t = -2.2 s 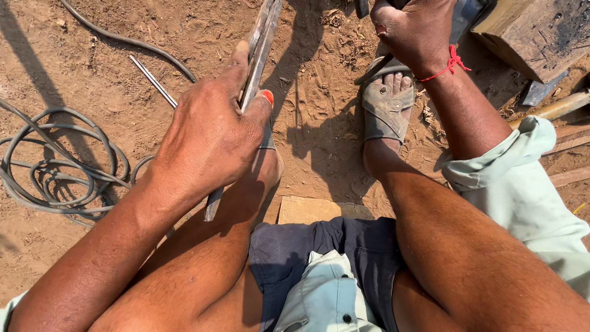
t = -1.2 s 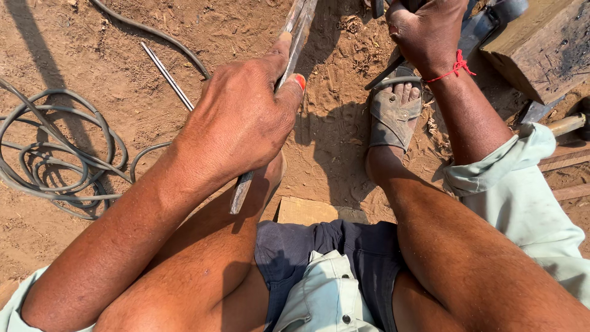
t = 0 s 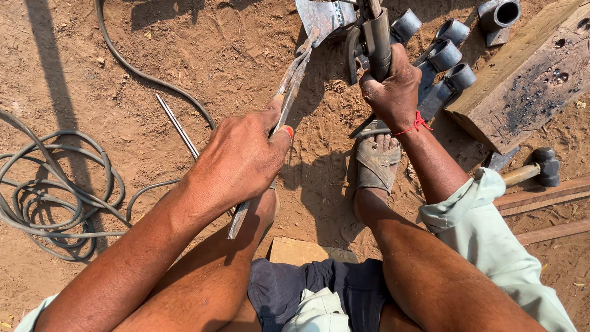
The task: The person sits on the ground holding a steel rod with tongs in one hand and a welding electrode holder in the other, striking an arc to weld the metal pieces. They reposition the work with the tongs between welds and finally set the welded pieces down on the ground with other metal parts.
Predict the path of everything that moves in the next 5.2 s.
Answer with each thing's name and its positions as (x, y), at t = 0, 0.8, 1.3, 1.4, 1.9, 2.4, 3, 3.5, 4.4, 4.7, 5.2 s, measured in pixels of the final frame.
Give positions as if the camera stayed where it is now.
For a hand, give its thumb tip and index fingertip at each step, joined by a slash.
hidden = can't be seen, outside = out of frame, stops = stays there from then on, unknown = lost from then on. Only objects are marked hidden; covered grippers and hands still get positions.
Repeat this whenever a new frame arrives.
long metal tongs: (279, 115) (277, 111) (278, 110) (277, 111) (276, 112) (277, 111) (276, 111) (274, 110) (272, 106) stops
left hand: (286, 130)/(276, 118) (285, 125)/(276, 125) (282, 129)/(266, 117) (283, 130)/(264, 117) (284, 129)/(258, 101) (283, 128)/(262, 114) (281, 128)/(260, 119) (283, 121)/(263, 120) (280, 118)/(257, 132) (281, 119)/(260, 128) (276, 118)/(257, 128)

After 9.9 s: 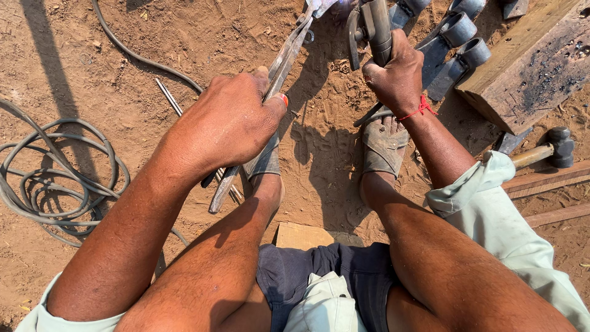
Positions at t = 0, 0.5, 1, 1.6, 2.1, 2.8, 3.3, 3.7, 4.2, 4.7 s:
long metal tongs: (273, 87) (273, 87) (276, 95) (277, 98) (276, 95) (275, 97) (275, 98) (273, 99) (270, 101) (240, 82)
welding electrode holder: (377, 22) (375, 23) (391, 30) (372, 31) (371, 31) (372, 31) (381, 32) (399, 37) (392, 41) (515, 101)
steel axe head: (324, 5) (324, 4) (309, 11) (312, 21) (310, 21) (310, 20) hidden hidden hidden outside
left hand: (279, 100)/(260, 106) (278, 99)/(260, 107) (278, 99)/(275, 130) (270, 83)/(284, 108) (269, 82)/(280, 109) (268, 81)/(279, 108) (280, 103)/(283, 122) (266, 133)/(262, 106) (272, 129)/(256, 92) (240, 121)/(237, 87)
right hand: (372, 63)/(380, 48) (371, 63)/(380, 49) (382, 61)/(386, 42) (368, 54)/(370, 25) (362, 50)/(363, 25) (364, 52)/(370, 35) (369, 46)/(372, 31) (390, 56)/(398, 34) (386, 58)/(389, 46) (473, 121)/(481, 117)

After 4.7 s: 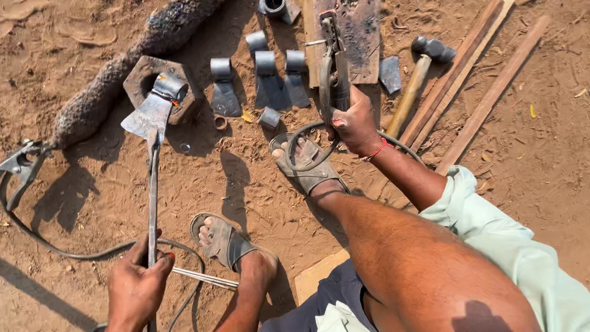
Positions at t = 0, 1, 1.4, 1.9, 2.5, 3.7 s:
long metal tongs: (153, 226) (213, 183) (238, 182) (239, 185) (246, 167) (145, 232)
welding electrode holder: (336, 74) (361, 62) (360, 78) (361, 91) (358, 79) (285, 93)
steel axe head: (224, 90) (224, 90) (224, 90) (225, 98) (227, 108) hidden
left hand: (172, 251)/(157, 228) (218, 213)/(214, 189) (244, 205)/(242, 199) (249, 204)/(243, 187) (258, 188)/(243, 169) (152, 258)/(147, 233)
right hand: (326, 109)/(330, 100) (347, 100)/(350, 97) (347, 103)/(351, 98) (348, 103)/(354, 101) (346, 103)/(350, 100) (283, 118)/(283, 110)

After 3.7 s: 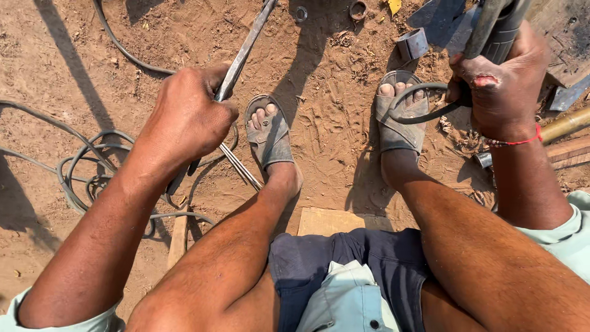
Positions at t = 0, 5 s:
long metal tongs: (230, 78) (261, 96)
welding electrode holder: (498, 26) outside
left hand: (226, 111)/(229, 81) (264, 116)/(262, 107)
right hand: (464, 55)/(469, 46) (357, 3)/outside

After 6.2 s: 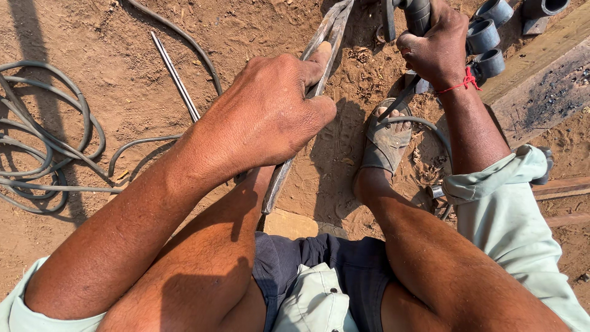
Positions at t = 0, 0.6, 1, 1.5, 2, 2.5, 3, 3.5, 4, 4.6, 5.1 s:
welding electrode holder: (415, 12) (414, 13) (415, 14) (414, 16) (413, 14) (411, 16) (411, 18) (410, 20) stops
right hand: (400, 28)/(402, 9) (400, 30)/(398, 2) (400, 30)/(401, 1) (401, 36)/(404, 11) (397, 35)/(407, 17) (394, 38)/(403, 12) (397, 40)/(404, 14) (394, 43)/(405, 17) stops

